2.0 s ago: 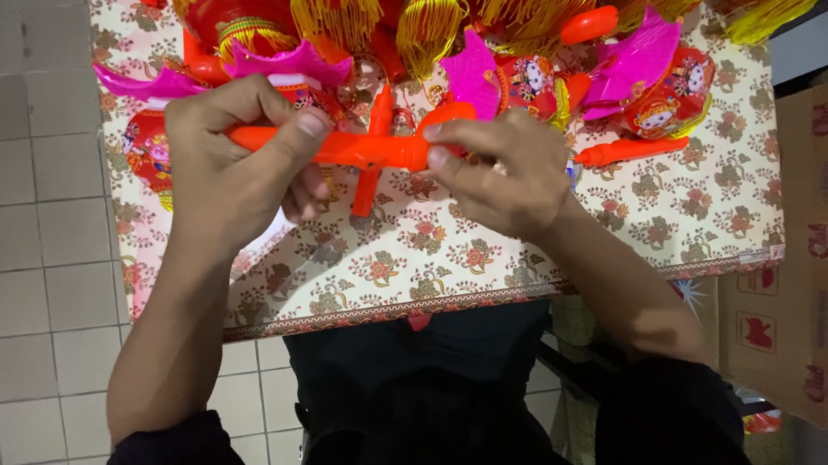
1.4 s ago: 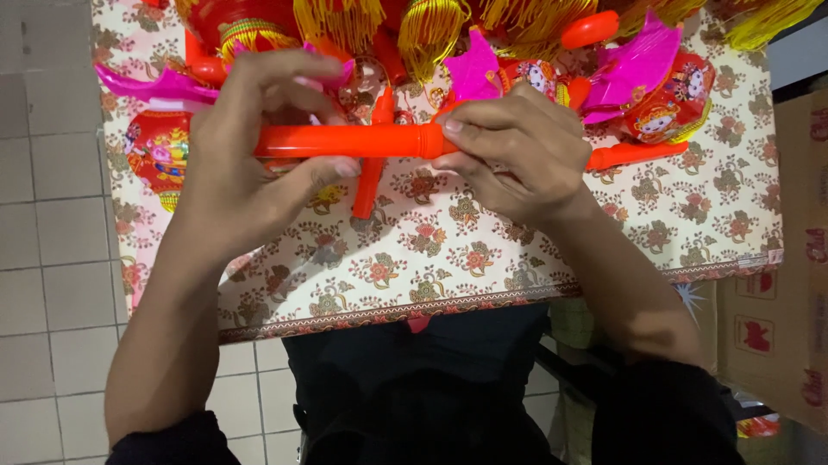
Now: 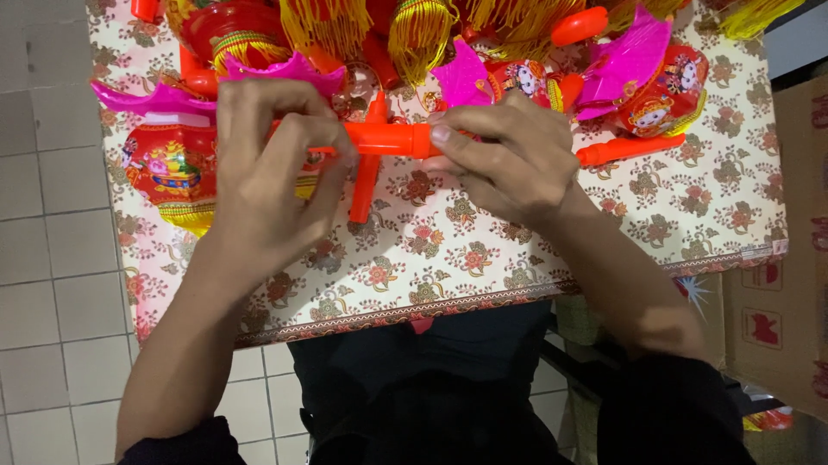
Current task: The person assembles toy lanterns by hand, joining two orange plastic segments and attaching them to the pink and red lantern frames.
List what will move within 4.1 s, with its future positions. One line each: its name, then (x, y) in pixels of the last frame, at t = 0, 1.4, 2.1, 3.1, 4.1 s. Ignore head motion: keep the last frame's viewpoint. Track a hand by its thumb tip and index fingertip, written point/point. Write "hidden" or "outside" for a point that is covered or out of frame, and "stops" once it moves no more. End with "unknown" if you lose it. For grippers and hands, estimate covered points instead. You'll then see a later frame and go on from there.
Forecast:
orange lantern handle: (362, 138) (357, 148) (284, 84) (261, 90) (285, 85)
red lantern with pink roof: (507, 84) (499, 123) (465, 97) (551, 54) (408, 101)
left hand: (335, 138)/(336, 145) (376, 152)/(359, 137) (283, 123)/(304, 112) (299, 88)/(227, 57) (392, 170)/(326, 44)
right hand: (428, 159)/(435, 138) (510, 111)/(479, 96) (456, 161)/(466, 20) (631, 18)/outside (505, 92)/(460, 75)

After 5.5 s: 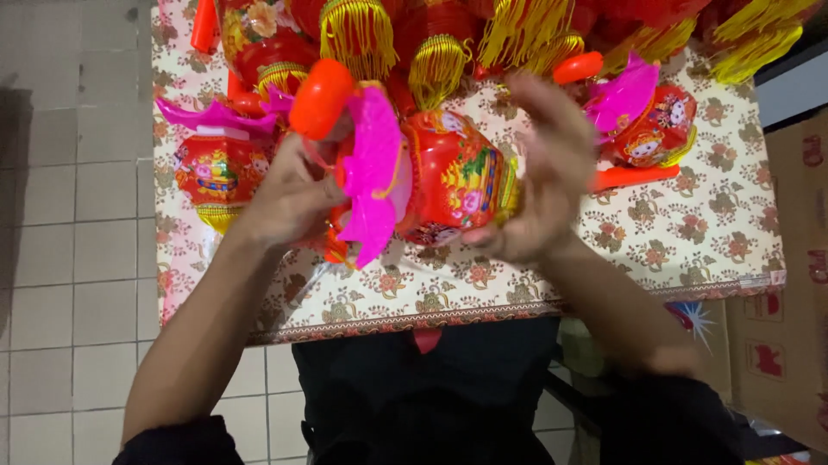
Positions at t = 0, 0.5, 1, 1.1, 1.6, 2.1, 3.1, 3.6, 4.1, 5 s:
orange lantern handle: (317, 155) (306, 152) (295, 150) (304, 155) (295, 122) (283, 111) (286, 101) hidden hidden (228, 95)
red lantern with pink roof: (433, 177) (420, 169) (454, 128) (451, 134) (464, 96) (423, 128) (395, 152) (339, 122) (398, 148) (400, 160)
left hand: (355, 188)/(362, 167) (340, 142)/(347, 72) (368, 178)/(356, 106) (373, 176)/(362, 104) (340, 123)/(324, 89) (359, 132)/(339, 103) (339, 109)/(319, 148) (355, 149)/(338, 123) (385, 162)/(366, 156) (338, 112)/(306, 84)
right hand: (470, 235)/(521, 122) (445, 241)/(481, 151) (534, 83)/(511, 71) (524, 82)/(505, 78) (527, 85)/(485, 72) (497, 101)/(474, 88) (462, 197)/(480, 190) (455, 232)/(508, 204) (470, 227)/(505, 150) (431, 186)/(451, 104)

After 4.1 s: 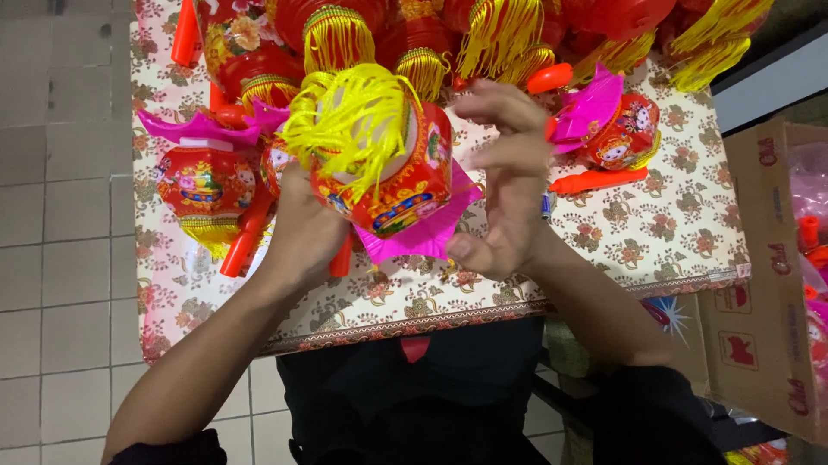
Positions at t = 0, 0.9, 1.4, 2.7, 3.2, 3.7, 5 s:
orange lantern handle: hidden (166, 118) (256, 131) (292, 177) (360, 171) (432, 199) (434, 61)
red lantern with pink roof: (386, 161) hidden (357, 163) hidden (447, 146) hidden (504, 104)
left hand: (374, 175)/(356, 170) (329, 129)/(298, 103) (389, 196)/(360, 127) (326, 150)/(294, 72) (362, 151)/(321, 85) (370, 176)/(327, 90) (523, 101)/(490, 117)
right hand: (458, 231)/(486, 159) (419, 196)/(434, 119) (413, 211)/(458, 135) (433, 152)/(466, 97) (431, 171)/(458, 100) (458, 176)/(495, 97) (540, 127)/(568, 87)

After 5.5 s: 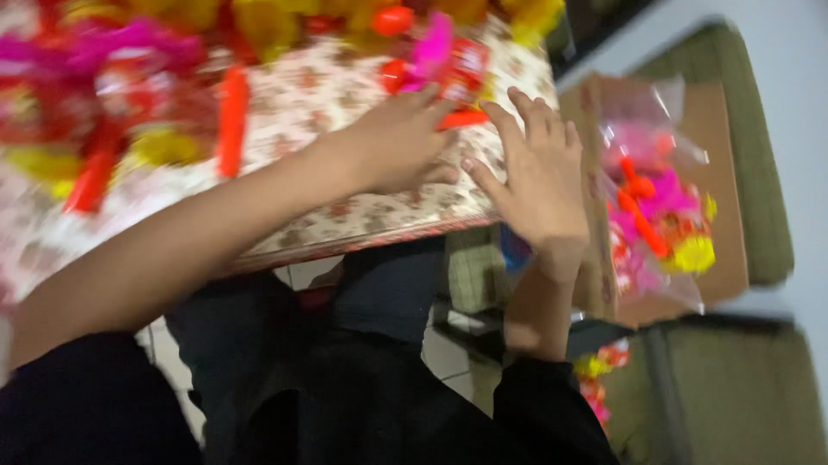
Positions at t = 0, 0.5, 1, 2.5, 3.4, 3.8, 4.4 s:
red lantern with pink roof: (455, 65) (512, 74) (523, 87) (460, 113) (464, 80) stops
orange lantern handle: (462, 119) (462, 119) (492, 124) (373, 123) (346, 144) (336, 153) (343, 146)
left hand: (457, 183)/(441, 140) (384, 121)/(380, 103) (429, 178)/(417, 118) (377, 122)/(377, 111) (364, 143)/(341, 111) (345, 174)/(317, 102) (333, 135)/(321, 109)
right hand: (476, 154)/(494, 97) (490, 114)/(515, 36) (497, 117)/(543, 50) (404, 152)/(403, 90) (409, 160)/(416, 122) (416, 163)/(422, 130) (425, 148)/(429, 122)

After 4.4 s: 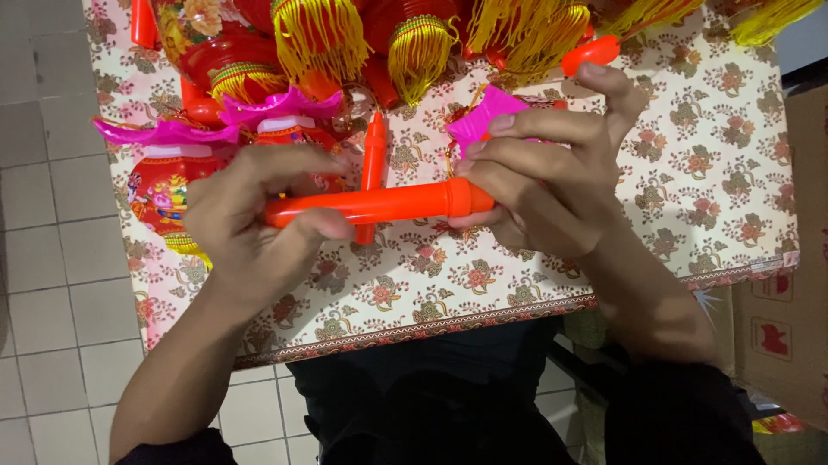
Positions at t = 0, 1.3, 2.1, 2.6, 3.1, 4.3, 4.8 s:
red lantern with pink roof: (507, 129) (507, 129) (507, 129) (507, 129) (475, 110) (512, 116) (512, 116)
orange lantern handle: (362, 207) (363, 167) (373, 166) (369, 206) (372, 198) (416, 206) (422, 188)
orange handle cap: (470, 198) (453, 168) (450, 164) (421, 139) hidden (434, 164) hidden
blue and white battery: hidden hidden hidden hidden hidden (571, 142) (492, 163)
left hand: (337, 218)/(329, 175) (395, 157)/(379, 145) (394, 179)/(375, 152) (342, 226)/(386, 173) (365, 225)/(386, 163) (438, 228)/(442, 182) (428, 215)/(434, 163)
right hand: (456, 213)/(464, 171) (432, 185)/(452, 144) (441, 152)/(453, 156) (417, 149)/(425, 114) (443, 123)/(433, 83) (564, 147)/(583, 126) (491, 183)/(529, 173)

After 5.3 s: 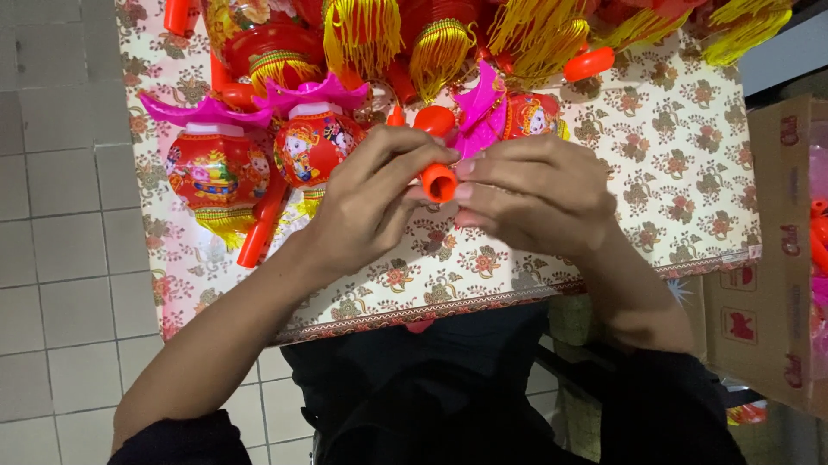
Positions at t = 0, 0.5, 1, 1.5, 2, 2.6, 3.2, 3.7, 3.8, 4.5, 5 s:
red lantern with pink roof: (515, 119) (515, 119) (515, 119) (515, 119) (515, 119) (515, 119) (515, 119) (504, 96) (500, 98) (501, 111) (497, 113)
orange lantern handle: (431, 181) (450, 180) (464, 187) (446, 174) (431, 175) (351, 111) (407, 143) (399, 122) (407, 139) (402, 158) (412, 169)
orange handle cap: hidden hidden hidden hidden hidden hidden (433, 180) (496, 136) (502, 144) (495, 143) (457, 166)
blue and white battery: (568, 176) (568, 176) (595, 142) (516, 185) (467, 180) (376, 95) (436, 141) (425, 108) (436, 126) (457, 153) hidden
left hand: (436, 189)/(447, 153) (442, 192)/(463, 153) (464, 201)/(479, 166) (460, 192)/(462, 150) (453, 192)/(444, 148) (351, 123)/(363, 83) (411, 157)/(414, 117) (396, 126)/(408, 115) (403, 136)/(422, 126) (426, 190)/(409, 153) (422, 177)/(421, 157)
right hand: (452, 205)/(462, 193) (541, 211)/(538, 170) (592, 145)/(592, 142) (507, 205)/(540, 189) (472, 224)/(474, 170) (430, 153)/(435, 160) (425, 193)/(417, 190) (488, 176)/(483, 115) (491, 169)/(486, 125) (485, 161)/(514, 132) (458, 167)/(462, 161)

